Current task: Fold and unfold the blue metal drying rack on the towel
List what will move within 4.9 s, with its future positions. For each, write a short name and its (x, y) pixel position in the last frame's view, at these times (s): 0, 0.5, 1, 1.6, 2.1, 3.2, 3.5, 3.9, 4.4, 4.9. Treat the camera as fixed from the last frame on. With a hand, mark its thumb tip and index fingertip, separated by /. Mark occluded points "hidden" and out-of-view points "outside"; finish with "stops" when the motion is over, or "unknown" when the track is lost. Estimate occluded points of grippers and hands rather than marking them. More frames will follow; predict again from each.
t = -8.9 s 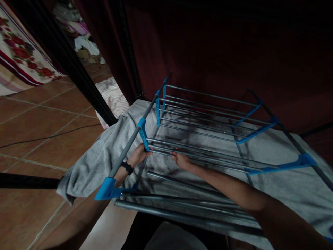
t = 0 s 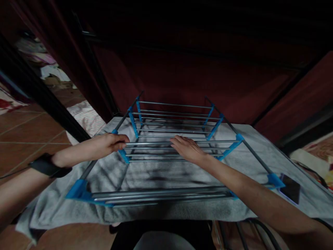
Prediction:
left hand: (126, 148)/(127, 147) (119, 132)/(119, 132) (121, 136)/(123, 133) (120, 134)/(123, 134) (120, 133)/(122, 133) (120, 133)/(122, 133) (120, 133)/(123, 133) (119, 133)/(122, 133) (115, 129)/(122, 133) unknown

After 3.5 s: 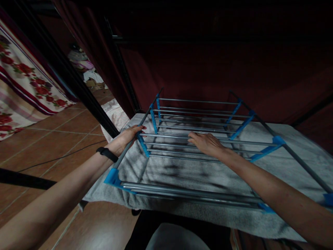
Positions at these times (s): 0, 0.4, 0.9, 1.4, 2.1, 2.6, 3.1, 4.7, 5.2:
blue and gray metal drying rack: (195, 142) (195, 142) (194, 142) (194, 143) (187, 141) (191, 143) stops
right hand: (190, 141)/(190, 140) (190, 140)/(191, 141) (189, 140)/(190, 141) (189, 140)/(190, 141) (187, 139)/(191, 140) (188, 139)/(189, 140) (194, 121)/(190, 118) (323, 148)/(317, 146) (262, 229)/(255, 226)

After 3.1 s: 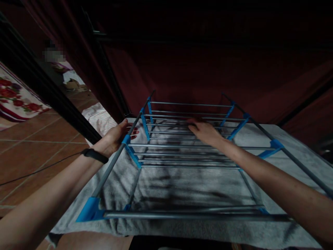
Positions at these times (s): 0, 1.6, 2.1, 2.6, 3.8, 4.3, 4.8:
blue and gray metal drying rack: (187, 149) (187, 148) (187, 148) (188, 149) (194, 146) stops
left hand: (127, 122)/(134, 126) (121, 163)/(121, 156) unknown
right hand: (190, 126)/(186, 123) (328, 153)/(320, 150) (271, 246)/(263, 241) (227, 204)/(218, 197) (273, 222)/(277, 211) (280, 216)/(278, 211) unknown

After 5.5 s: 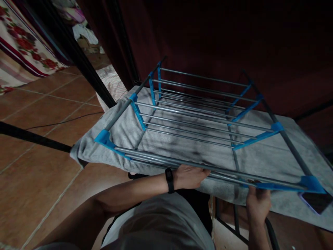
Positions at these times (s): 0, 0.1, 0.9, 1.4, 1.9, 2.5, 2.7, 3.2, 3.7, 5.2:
blue and gray metal drying rack: (190, 126) (191, 126) (189, 126) (194, 122) (195, 120) (195, 119) (194, 119) (194, 119) (194, 119) (189, 124)
left hand: (200, 177)/(208, 175) (201, 178)/(208, 176) (199, 179)/(211, 173) (207, 172)/(214, 167) (207, 171)/(213, 166) (206, 170)/(212, 164) (207, 170)/(212, 163) (206, 170)/(212, 165) (206, 170)/(212, 165) (198, 174)/(211, 170)
right hand: (251, 183)/(255, 183) (251, 183)/(255, 184) (251, 184)/(252, 183) (263, 182)/(262, 179) (263, 181)/(266, 179) (262, 180)/(263, 180) (262, 180)/(263, 180) (260, 180)/(263, 182) (260, 180)/(263, 179) (255, 185)/(266, 181)

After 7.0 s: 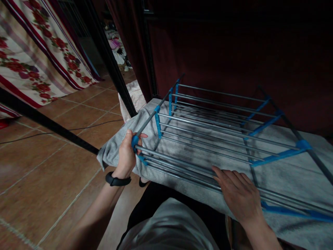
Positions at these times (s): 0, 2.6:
left hand: (130, 130)/(145, 138) (175, 194)/(180, 192)
right hand: (216, 178)/(212, 168) (228, 191)/(225, 186)

